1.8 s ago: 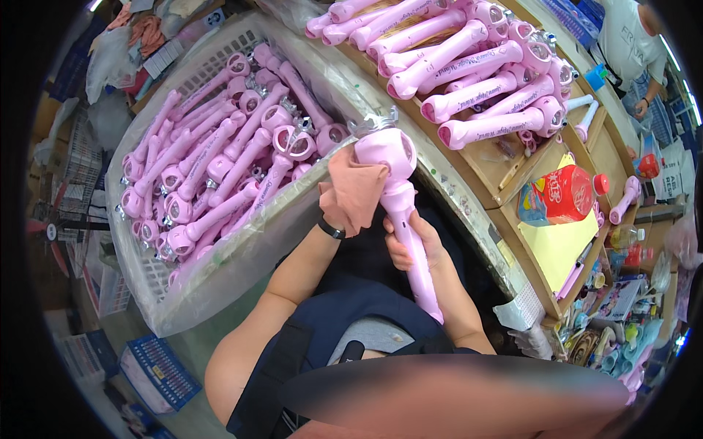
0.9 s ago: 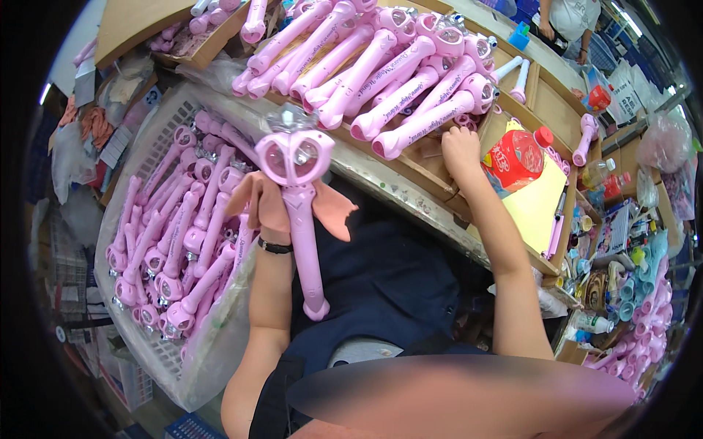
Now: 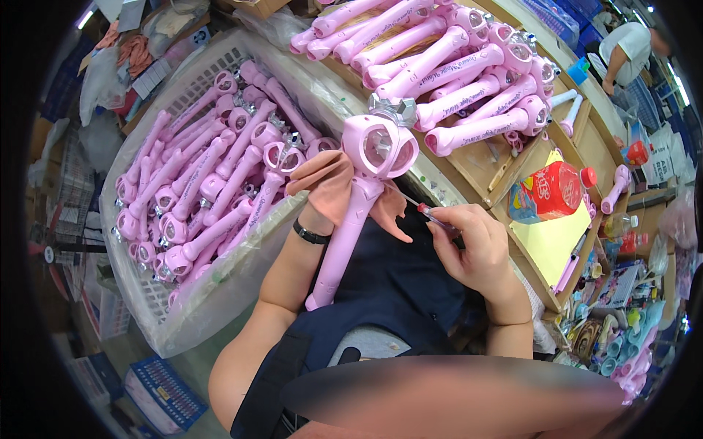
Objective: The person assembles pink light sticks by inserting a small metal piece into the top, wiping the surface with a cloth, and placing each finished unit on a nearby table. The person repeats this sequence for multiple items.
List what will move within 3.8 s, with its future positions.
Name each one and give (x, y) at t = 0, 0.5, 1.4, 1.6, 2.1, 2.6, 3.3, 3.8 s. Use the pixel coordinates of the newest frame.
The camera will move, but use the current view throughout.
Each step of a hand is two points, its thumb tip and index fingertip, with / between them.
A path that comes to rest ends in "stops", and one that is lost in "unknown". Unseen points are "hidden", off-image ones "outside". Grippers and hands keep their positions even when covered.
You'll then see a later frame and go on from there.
pink light stick with silver crown: (360, 200) (366, 201) (362, 200) (364, 200) (363, 198) (360, 199) (320, 170) (353, 156)
salmon-pink wiping cloth: (335, 187) (337, 186) (333, 188) (334, 190) (334, 187) (333, 199) (301, 170) (341, 184)
small screwdriver: (428, 212) (430, 209) (431, 201) (428, 203) (431, 206) (430, 202) (417, 216) (393, 245)
left hand: (386, 197)/(384, 168) (368, 180)/(369, 161) (371, 192)/(367, 158) (357, 177)/(367, 154) (384, 181)/(390, 167) (356, 205)/(349, 164) (312, 141)/(330, 118) (363, 187)/(362, 158)
right hand: (431, 227)/(437, 209) (436, 224)/(442, 208) (437, 207)/(441, 204) (437, 200)/(428, 215) (431, 214)/(438, 205) (433, 208)/(435, 205) (373, 277)/(400, 243) (357, 257)/(382, 244)

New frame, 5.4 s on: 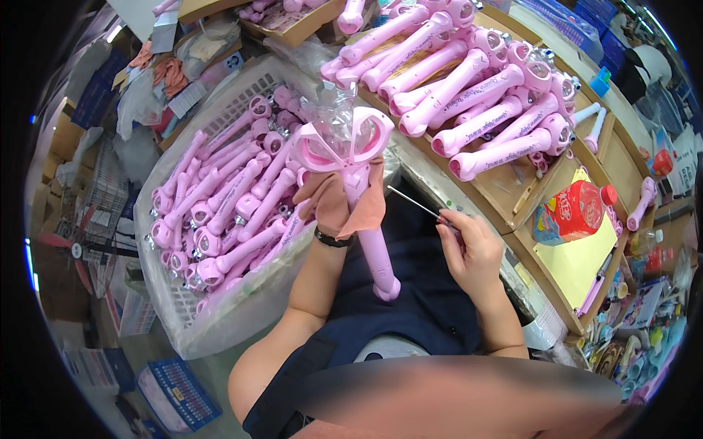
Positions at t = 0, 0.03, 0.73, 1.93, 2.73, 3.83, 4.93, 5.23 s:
pink light stick with silver crown: (359, 192) (361, 192) (370, 197) (395, 250) (341, 188) (395, 197) (383, 184) (384, 186)
salmon-pink wiping cloth: (343, 201) (344, 201) (349, 218) (350, 256) (327, 196) (374, 220) (368, 215) (364, 217)
small screwdriver: (435, 215) (437, 214) (431, 211) (445, 265) (439, 236) (447, 198) (426, 271) (429, 272)
left hand: (338, 162)/(359, 155) (339, 163)/(357, 156) (350, 169)/(353, 156) (399, 239)/(406, 215) (341, 162)/(362, 146) (396, 220)/(392, 184) (395, 208)/(397, 183) (390, 198)/(391, 172)
right hand: (441, 228)/(448, 215) (441, 226)/(447, 213) (437, 225)/(442, 212) (438, 254)/(439, 270) (405, 272)/(427, 257) (432, 202)/(451, 196) (387, 289)/(408, 275) (387, 293)/(408, 279)

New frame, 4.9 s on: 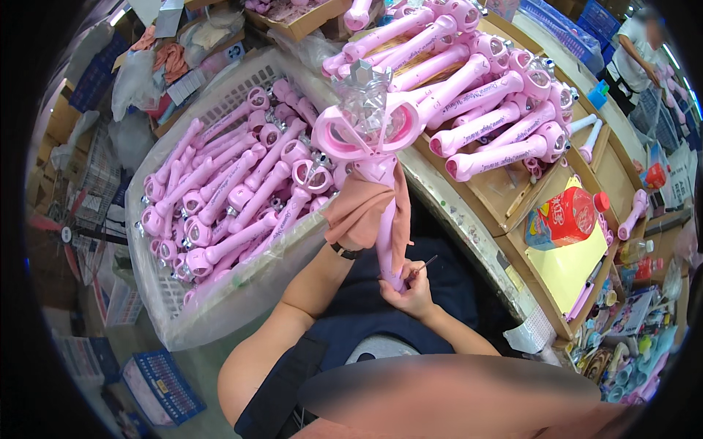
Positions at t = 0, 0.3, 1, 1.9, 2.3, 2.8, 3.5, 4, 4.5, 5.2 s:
pink light stick with silver crown: (379, 181) (380, 183) (383, 191) (387, 195) (388, 197) (360, 196) (365, 188) (366, 189) (371, 172) (372, 176)
salmon-pink wiping cloth: (362, 211) (358, 212) (363, 218) (369, 226) (364, 228) (329, 199) (339, 220) (342, 220) (351, 195) (350, 201)
small screwdriver: (417, 270) (420, 271) (437, 242) (442, 215) (435, 225) (427, 214) (430, 209) (428, 213) (403, 262) hidden
left hand: (390, 205)/(393, 181) (386, 194)/(388, 169) (388, 198)/(380, 176) (404, 220)/(394, 167) (405, 213)/(387, 168) (376, 182)/(370, 159) (381, 195)/(375, 165) (375, 192)/(374, 179) (358, 174)/(368, 164) (383, 190)/(381, 167)
right hand: (377, 287)/(400, 274) (377, 291)/(399, 277) (416, 255)/(419, 250) (440, 224)/(447, 214) (439, 233)/(439, 231) (424, 224)/(432, 213) (428, 219)/(429, 218) (425, 220)/(435, 216) (370, 281)/(396, 266) (371, 282)/(396, 267)

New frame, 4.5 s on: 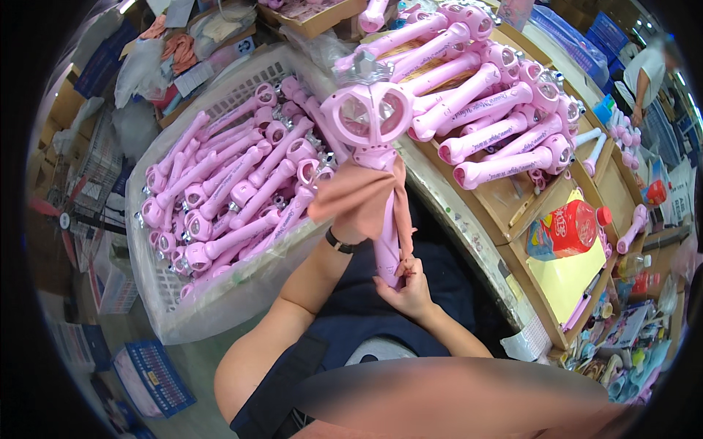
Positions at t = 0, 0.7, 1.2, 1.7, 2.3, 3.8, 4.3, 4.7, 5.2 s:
pink light stick with silver crown: (379, 176) (379, 180) (371, 190) (371, 194) (374, 189) (399, 207) (443, 232) (481, 247) (476, 253)
salmon-pink wiping cloth: (358, 198) (357, 204) (344, 197) (357, 217) (359, 217) (377, 241) (397, 276) (435, 276) (429, 277)
small screwdriver: (404, 267) hidden hidden hidden hidden (519, 225) (503, 208) stops
small thin black blade: hidden hidden hidden hidden hidden hidden (504, 268) (507, 300) (480, 276)
left hand: (366, 177)/(377, 168) (389, 194)/(389, 171) (372, 178)/(367, 162) (391, 205)/(375, 179) (386, 206)/(379, 174) (412, 243)/(418, 217) (438, 283)/(437, 265) (473, 288)/(460, 280) (460, 295)/(456, 279)
right hand: (371, 284)/(398, 270) (372, 285)/(398, 271) (374, 291)/(397, 277) (377, 294)/(399, 280) (376, 291)/(399, 278) (506, 237)/(506, 251) (495, 278)/(510, 270) (502, 305)/(508, 302) (485, 280)/(491, 277)

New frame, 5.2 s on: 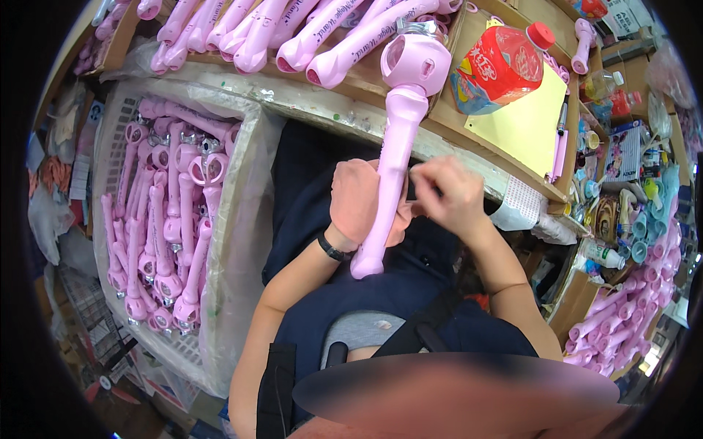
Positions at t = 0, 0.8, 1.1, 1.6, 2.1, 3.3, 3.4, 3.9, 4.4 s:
pink light stick with silver crown: (398, 145) (408, 146) (411, 136) (413, 138) (313, 25) outside hidden hidden hidden
salmon-pink wiping cloth: (360, 201) (360, 205) (362, 209) (358, 206) (301, 199) (232, 233) (221, 238) (167, 279) (141, 287)
left hand: (407, 200)/(391, 186) (399, 176)/(408, 188) (401, 195)/(406, 210) (387, 174)/(371, 187) (338, 189)/(354, 165) (222, 218)/(267, 182) (220, 216)/(254, 189) (160, 261)/(154, 274) (132, 271)/(131, 268)
right hand: (423, 174)/(426, 167) (412, 174)/(410, 165) (463, 170)/(462, 161) (406, 194)/(417, 164) (336, 59)/(335, 51) outside unknown

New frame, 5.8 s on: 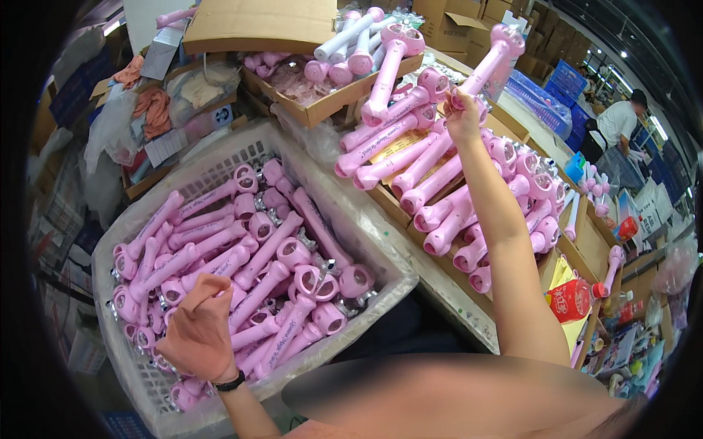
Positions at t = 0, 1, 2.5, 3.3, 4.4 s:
pink light stick with silver crown: (483, 70) (411, 119) (407, 131) stops
salmon-pink wiping cloth: (201, 327) (210, 328) (187, 333) (288, 300) (352, 337)
pink light stick with silver crown: (295, 318) (295, 318) (293, 320) (324, 320) (375, 330)
left hand: (224, 305)/(220, 295) (237, 298)/(225, 293) (179, 316)/(172, 297) (271, 304)/(289, 277) (367, 304)/(370, 308)
right hand: (460, 90)/(458, 89) (367, 123)/(403, 131) (299, 325)/(290, 318) (361, 361)/(347, 345) (412, 378)/(420, 359)

